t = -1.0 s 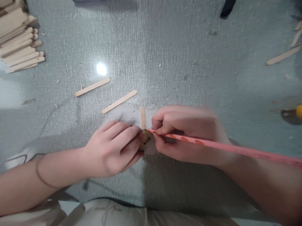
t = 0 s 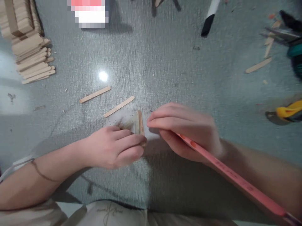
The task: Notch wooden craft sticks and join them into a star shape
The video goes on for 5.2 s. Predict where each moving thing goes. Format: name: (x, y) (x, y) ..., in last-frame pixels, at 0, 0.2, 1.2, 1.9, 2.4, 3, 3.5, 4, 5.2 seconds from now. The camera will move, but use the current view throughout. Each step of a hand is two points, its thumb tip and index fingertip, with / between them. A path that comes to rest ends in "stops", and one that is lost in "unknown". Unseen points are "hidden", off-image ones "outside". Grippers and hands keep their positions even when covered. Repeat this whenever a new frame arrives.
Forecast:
pink pencil: (224, 171) (227, 172) (189, 167) (198, 163) (209, 153) (208, 152) (208, 153) (209, 153) (213, 151)
clear triangular ruler: (133, 126) (132, 123) (138, 126) (139, 128) (139, 130) stops
left hand: (137, 150)/(137, 150) (136, 145)/(137, 146) (137, 139)/(140, 123) (141, 141)/(141, 123) stops
right hand: (162, 125)/(151, 135) (162, 125)/(151, 132) (149, 134)/(151, 138) (153, 133)/(151, 139) (159, 134)/(163, 140) (158, 131)/(168, 140) (159, 132)/(168, 140) (159, 132)/(171, 139) (158, 132)/(170, 141)

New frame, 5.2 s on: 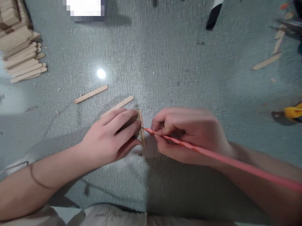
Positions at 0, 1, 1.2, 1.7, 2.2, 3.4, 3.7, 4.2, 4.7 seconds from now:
pink pencil: (219, 158) (214, 153) (213, 151) (216, 151) (223, 140) (166, 153) (173, 148) (169, 138) (172, 138)
wooden craft stick: (142, 128) (142, 128) (142, 128) (142, 129) (140, 129) (141, 121) (146, 127) (149, 126) (142, 122)
clear triangular ruler: (139, 132) (140, 134) (139, 134) (139, 134) (137, 134) (131, 139) (129, 134) (120, 141) (126, 147)
left hand: (140, 142)/(140, 124) (140, 142)/(140, 124) (140, 142)/(141, 124) (140, 142)/(141, 125) (138, 142)/(140, 126) (117, 144)/(122, 128) (121, 154)/(127, 138) (104, 162)/(114, 155) (109, 158)/(117, 144)
right hand: (158, 135)/(172, 145) (159, 135)/(178, 144) (159, 134)/(175, 142) (157, 134)/(173, 145) (161, 129)/(177, 139) (147, 129)/(142, 129) (155, 121)/(142, 121) (156, 118)/(150, 116) (154, 119)/(155, 120)

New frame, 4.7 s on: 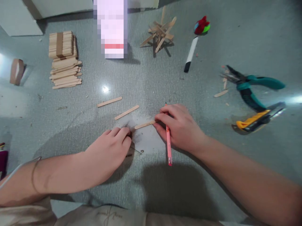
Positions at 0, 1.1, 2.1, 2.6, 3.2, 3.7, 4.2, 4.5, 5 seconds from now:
pink pencil: (168, 137) (165, 147) (168, 150) (170, 151) (170, 148) stops
wooden craft stick: (146, 124) (146, 129) (145, 131) (141, 129) (142, 127) stops
clear triangular ruler: (132, 144) (144, 137) (143, 137) (140, 137) (139, 139) (136, 143) (140, 132) (142, 131) (142, 132)
left hand: (118, 153)/(125, 142) (141, 140)/(141, 131) (138, 139)/(141, 133) (141, 149)/(139, 137) (132, 143)/(132, 135) (125, 147)/(127, 137) (135, 138)/(137, 133) (138, 139)/(142, 131) (137, 139)/(141, 133)
right hand: (155, 122)/(157, 123) (152, 128)/(147, 131) (153, 129)/(158, 136) (154, 129)/(159, 136) (154, 127)/(155, 132) (154, 127)/(155, 131) (154, 127)/(154, 130) (155, 127)/(153, 130) (155, 128)/(155, 133)

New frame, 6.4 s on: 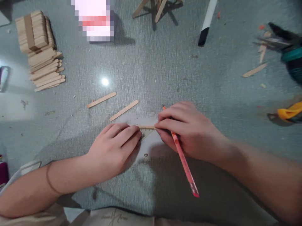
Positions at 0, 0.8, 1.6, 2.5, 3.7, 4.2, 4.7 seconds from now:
pink pencil: (180, 151) (181, 152) (214, 135) (213, 147) (215, 148) (213, 149) (212, 150)
right hand: (163, 127)/(165, 138) (163, 127)/(169, 139) (164, 124)/(159, 137) (157, 132)/(162, 138) stops

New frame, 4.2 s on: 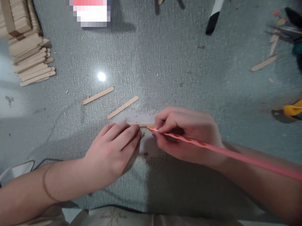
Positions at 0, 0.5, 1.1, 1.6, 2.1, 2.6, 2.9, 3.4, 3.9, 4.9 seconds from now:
pink pencil: (222, 151) (221, 151) (219, 150) (219, 150) (219, 149) (218, 148) (217, 144) (217, 144) (216, 147) (215, 145)
right hand: (159, 131)/(167, 140) (157, 132)/(166, 140) (157, 131)/(165, 138) (159, 131)/(166, 139) (159, 130)/(167, 138) (159, 131)/(167, 139) (158, 129)/(166, 138) (156, 130)/(161, 137) (157, 130)/(165, 139) (156, 130)/(166, 138)

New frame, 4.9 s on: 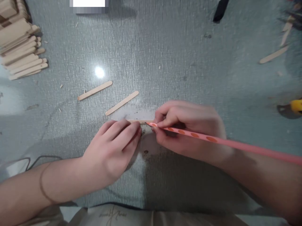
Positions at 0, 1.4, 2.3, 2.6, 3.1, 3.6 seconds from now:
left hand: (135, 142)/(140, 132) (135, 143)/(140, 133) (136, 141)/(141, 133) (136, 141)/(140, 132) (136, 141)/(140, 132) (137, 144)/(141, 138)

